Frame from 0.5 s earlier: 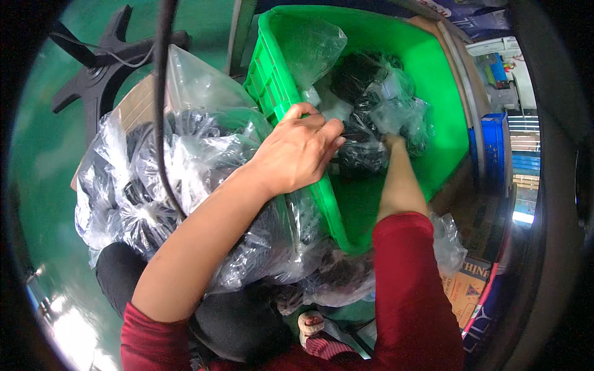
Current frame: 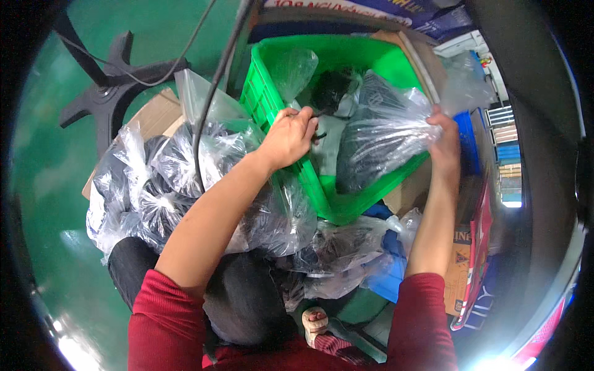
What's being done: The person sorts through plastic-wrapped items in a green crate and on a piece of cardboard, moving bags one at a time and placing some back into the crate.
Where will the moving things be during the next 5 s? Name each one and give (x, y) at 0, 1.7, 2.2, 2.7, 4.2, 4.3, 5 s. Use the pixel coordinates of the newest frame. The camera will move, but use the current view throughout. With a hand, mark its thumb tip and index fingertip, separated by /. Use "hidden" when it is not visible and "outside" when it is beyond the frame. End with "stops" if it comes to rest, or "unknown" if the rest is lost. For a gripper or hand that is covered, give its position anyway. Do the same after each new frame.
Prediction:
clear bag of black parts with white label: (379, 137) (332, 161) (325, 155) stops
knotted clear bag of dark parts: (373, 121) (373, 121) (373, 121) (373, 121) (373, 121) (373, 121) (365, 130)
left hand: (318, 120)/(314, 119) (323, 105)/(316, 103) (312, 94)/(306, 98) (308, 98)/(302, 99) stops
right hand: (437, 120)/(431, 111) (355, 169)/(354, 165) (348, 90)/(360, 84) (317, 120)/(332, 104) (332, 145)/(336, 135) (325, 145)/(331, 137) (368, 136)/(385, 128)

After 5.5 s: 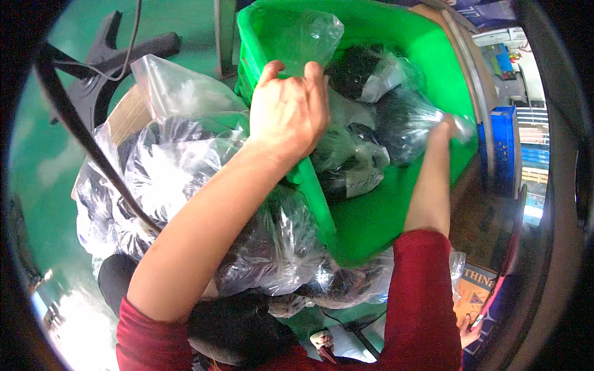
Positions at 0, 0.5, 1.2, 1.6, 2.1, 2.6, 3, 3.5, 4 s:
knotted clear bag of dark parts: (407, 125) (425, 128) (346, 130) (346, 131) (354, 128) (396, 133) (382, 137) (392, 132) (400, 119)
left hand: (324, 83)/(312, 83) (316, 77)/(307, 74) (318, 70)/(304, 68) (319, 74)/(308, 63) (304, 68)/(296, 62) (311, 69)/(300, 70) (316, 76)/(304, 77) (321, 85)/(310, 86) (316, 79)/(305, 83)
right hand: (447, 110)/(444, 111) (523, 150)/(510, 136) (404, 73)/(390, 75) (403, 71)/(390, 71) (450, 85)/(443, 92) (464, 124)/(458, 130) (401, 102)/(411, 89) (403, 143)/(401, 112) (377, 128)/(382, 110)

